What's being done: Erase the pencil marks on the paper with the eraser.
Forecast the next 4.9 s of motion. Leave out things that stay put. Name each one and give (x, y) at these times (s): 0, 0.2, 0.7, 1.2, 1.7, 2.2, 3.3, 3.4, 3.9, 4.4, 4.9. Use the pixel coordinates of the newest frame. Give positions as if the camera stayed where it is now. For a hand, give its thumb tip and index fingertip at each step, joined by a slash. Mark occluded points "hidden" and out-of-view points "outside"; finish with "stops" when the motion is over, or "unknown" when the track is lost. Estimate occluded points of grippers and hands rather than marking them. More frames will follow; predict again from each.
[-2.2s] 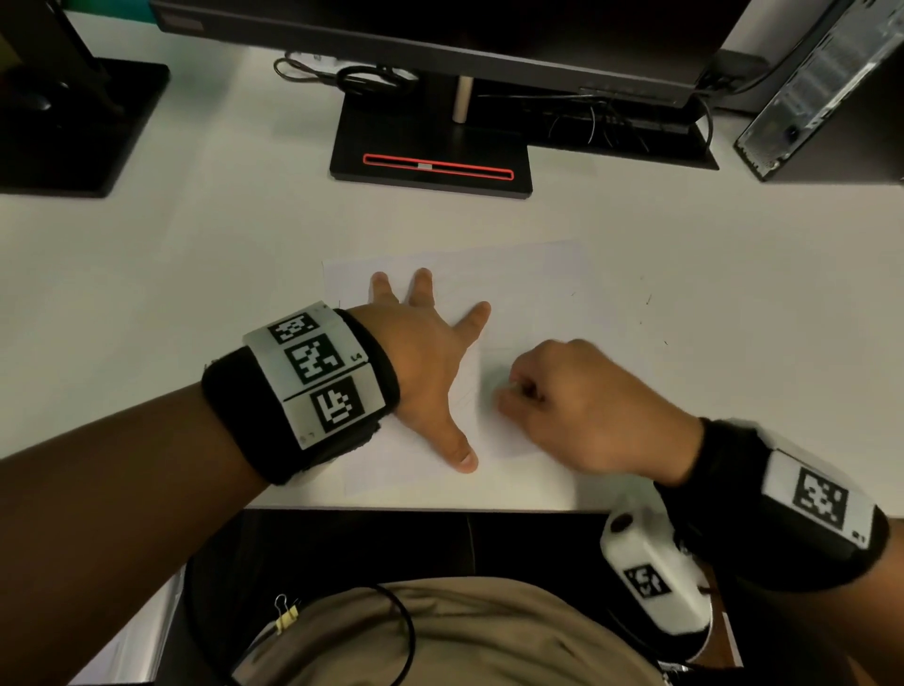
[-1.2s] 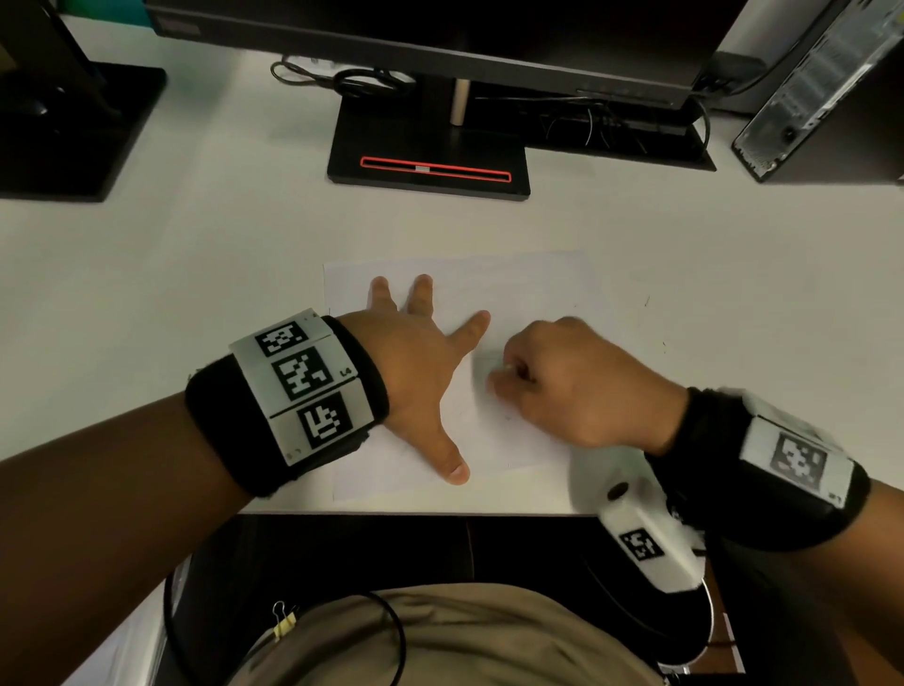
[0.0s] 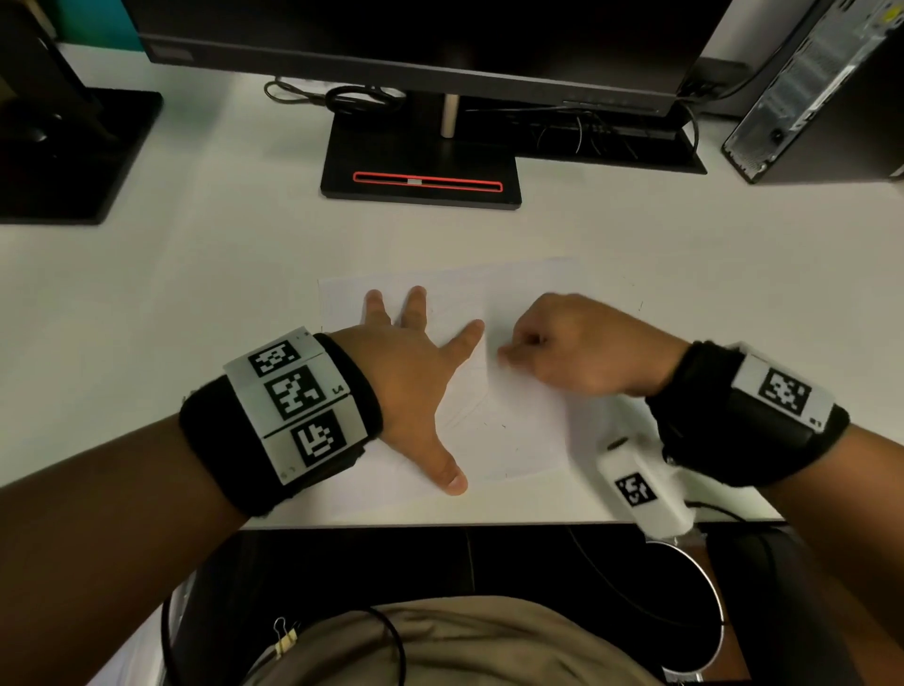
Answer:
left hand: (459, 493)/(476, 319) (455, 496)/(478, 324) (455, 496)/(476, 322) (454, 495)/(477, 323) (455, 496)/(476, 324) (451, 499)/(454, 317) stops
right hand: (502, 345)/(550, 366) (486, 378)/(530, 398) (510, 350)/(558, 373) (487, 373)/(536, 390) (487, 337)/(542, 354) (479, 346)/(535, 359) (475, 326)/(529, 342) (473, 342)/(530, 354) (491, 305)/(541, 318) (488, 334)/(541, 347) (487, 302)/(538, 321)

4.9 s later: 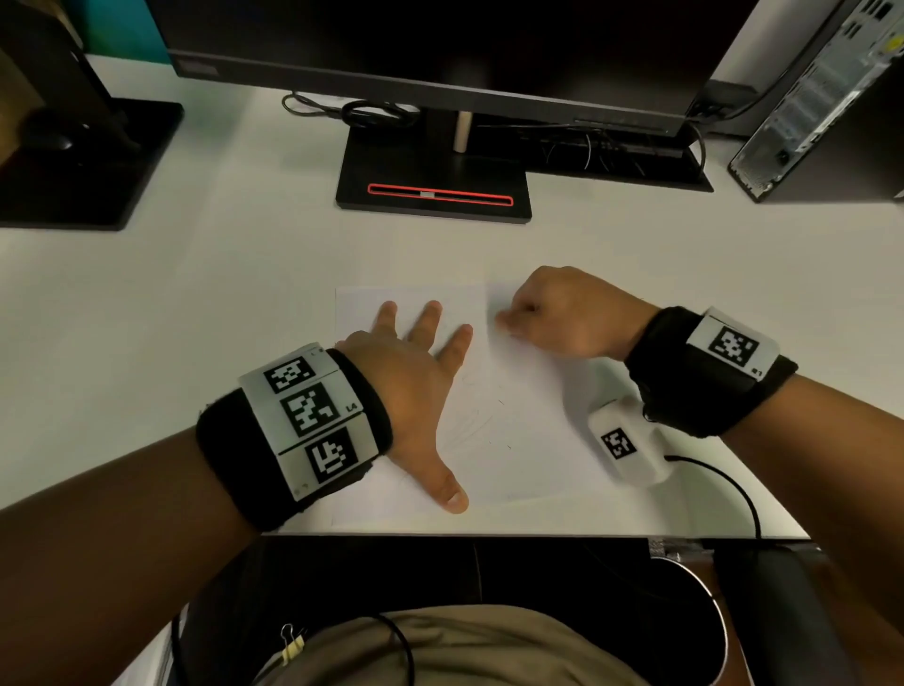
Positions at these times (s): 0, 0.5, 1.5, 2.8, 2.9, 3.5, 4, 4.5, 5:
left hand: (460, 510)/(464, 328) (460, 508)/(455, 323) (463, 399)/(449, 301) (465, 401)/(455, 298) (464, 402)/(454, 299) (463, 402)/(453, 298) (462, 403)/(452, 298) (461, 404)/(449, 301) (460, 404)/(436, 304)
right hand: (497, 313)/(547, 333) (479, 332)/(531, 351) (516, 300)/(549, 325) (485, 289)/(531, 312) (472, 304)/(516, 324) (470, 301)/(517, 320) (482, 285)/(531, 307) (465, 301)/(512, 321) (453, 307)/(503, 325)

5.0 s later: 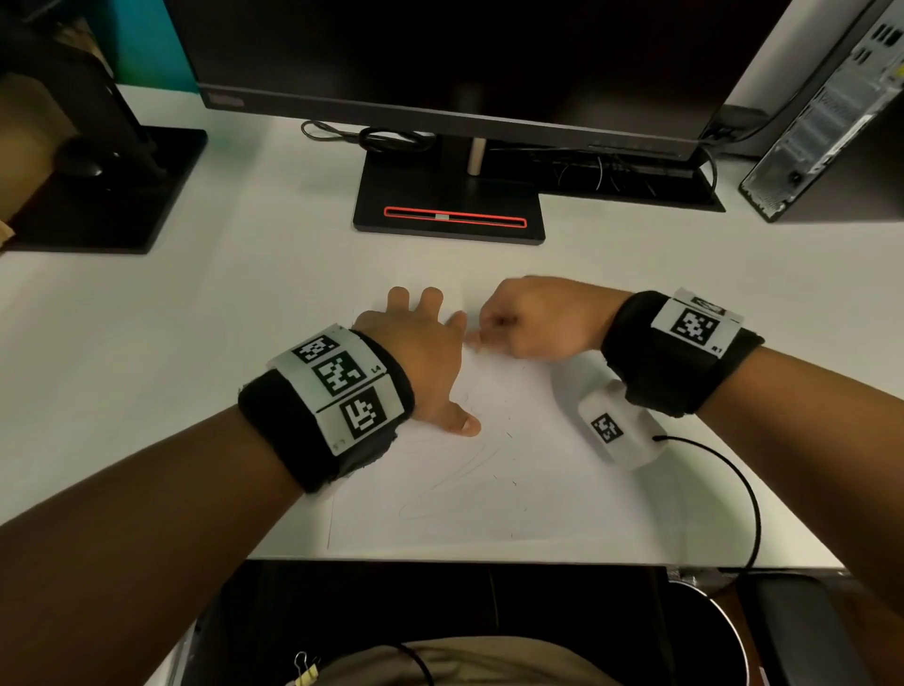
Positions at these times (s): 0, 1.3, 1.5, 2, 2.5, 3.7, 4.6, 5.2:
white sheet of paper: (487, 423) (487, 423) (487, 423) (499, 398) (502, 394) (518, 418) (522, 443) (519, 436)
small white eraser: hidden hidden hidden (525, 423) (550, 382) (660, 315) (551, 306) (617, 276)
left hand: (476, 427)/(452, 325) (476, 429)/(438, 319) (476, 430)/(444, 314) (424, 462)/(429, 324) (426, 463)/(427, 326) (439, 491)/(437, 338) (455, 507)/(441, 317) (455, 508)/(440, 320)
right hand: (469, 329)/(518, 347) (458, 333)/(507, 350) (493, 305)/(538, 328) (514, 416)/(513, 453) (545, 377)/(532, 401) (653, 318)/(642, 316) (553, 303)/(519, 320) (614, 278)/(601, 281)

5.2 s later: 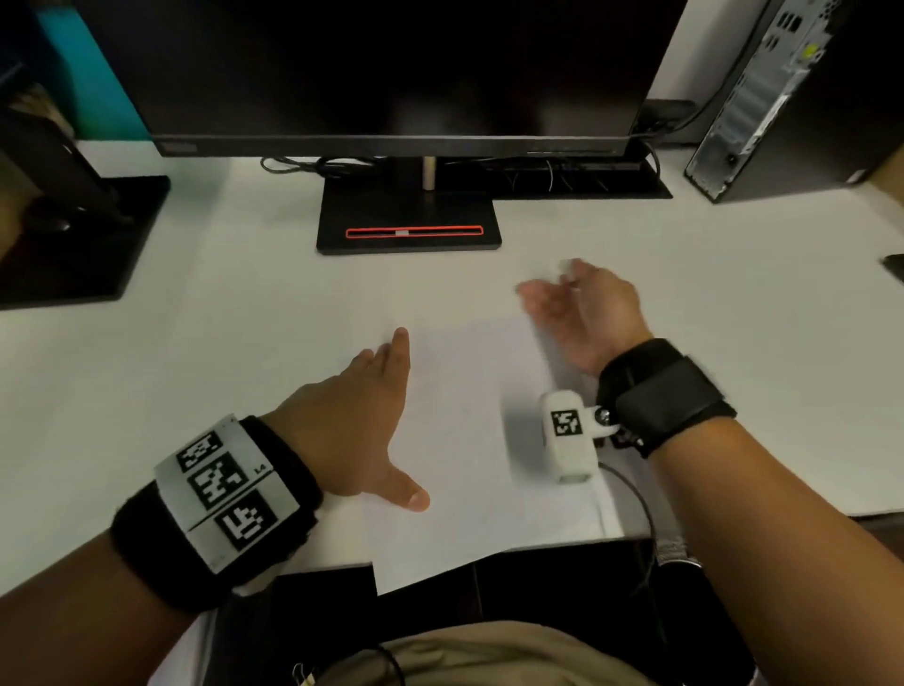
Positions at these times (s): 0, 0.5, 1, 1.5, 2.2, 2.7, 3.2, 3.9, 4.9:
small white eraser: (568, 270) (543, 288) hidden hidden hidden hidden hidden hidden hidden
left hand: (432, 506)/(403, 330) (427, 505)/(411, 335) (431, 505)/(421, 358) (432, 502)/(419, 354) (430, 501)/(411, 353) (433, 500)/(404, 351) (432, 499)/(403, 353) (432, 499)/(403, 353) (438, 499)/(404, 317)
right hand: (566, 272)/(553, 276) (547, 285)/(532, 298) (485, 346)/(508, 379) (473, 346)/(502, 380) (452, 353)/(488, 382) (453, 334)/(486, 366) (433, 356)/(478, 384) (439, 320)/(470, 347) (411, 361)/(445, 385)

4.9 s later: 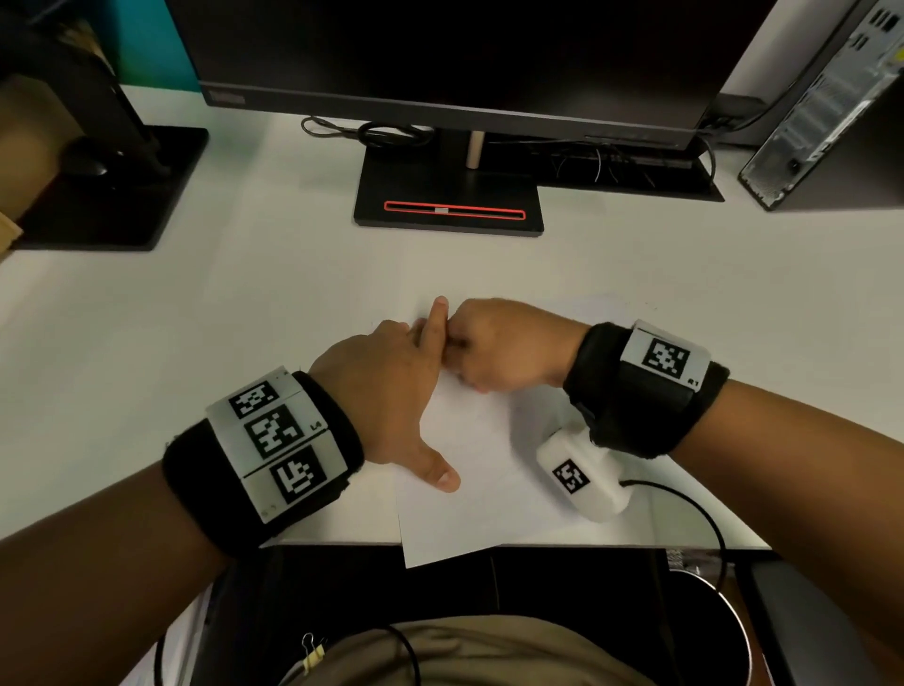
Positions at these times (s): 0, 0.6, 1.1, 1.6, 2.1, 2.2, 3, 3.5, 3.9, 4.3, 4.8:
white sheet of paper: (518, 413) (524, 389) (520, 381) (523, 379) (523, 379) (523, 379) (525, 372) stops
left hand: (463, 486)/(442, 297) (433, 423)/(436, 286) (438, 427)/(436, 274) (440, 427)/(436, 273) (444, 424)/(439, 272) (444, 426)/(440, 272) (453, 419)/(440, 274) (457, 415)/(441, 330) (455, 412)/(424, 354) stops
right hand: (444, 343)/(477, 371) (456, 322)/(487, 359) (436, 342)/(467, 376) (488, 300)/(513, 336) (467, 317)/(497, 350) (478, 311)/(506, 344) (496, 300)/(529, 335) (474, 334)/(519, 367) (475, 323)/(516, 354) (486, 294)/(520, 329) (471, 290)/(498, 323)

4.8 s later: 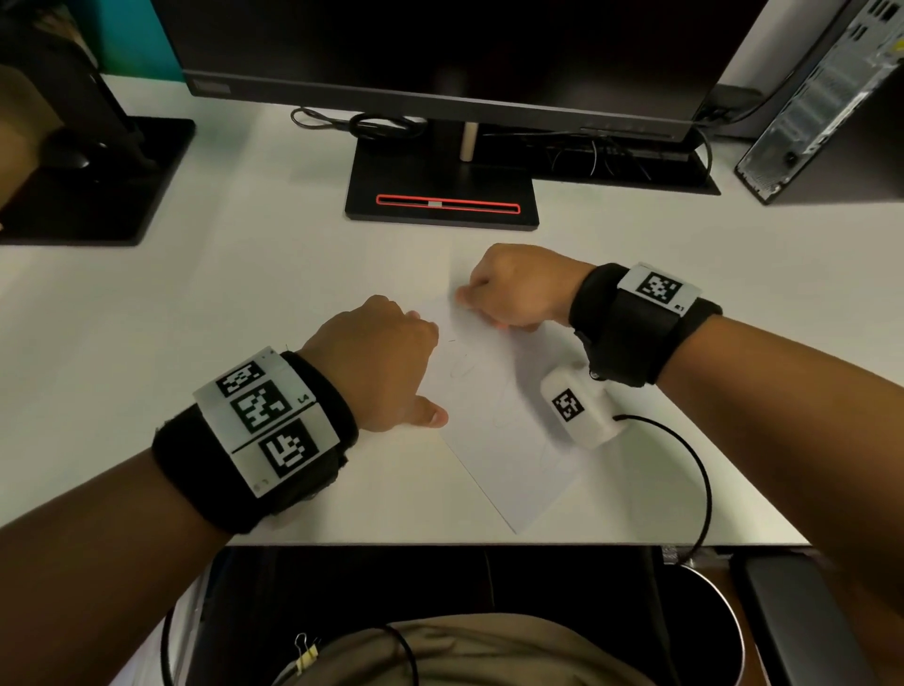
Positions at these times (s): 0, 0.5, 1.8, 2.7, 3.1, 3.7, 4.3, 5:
left hand: (449, 410)/(420, 348) (448, 411)/(415, 355) (448, 411)/(419, 351) (448, 412)/(421, 349) (449, 410)/(416, 355) (450, 411)/(420, 345) (451, 415)/(415, 364) (483, 466)/(467, 359)
right hand: (465, 285)/(492, 318) (450, 345)/(501, 376) (482, 328)/(529, 356) (485, 339)/(534, 360) (473, 345)/(524, 364) (512, 306)/(554, 333) (514, 314)/(558, 341) (517, 317)/(553, 348)

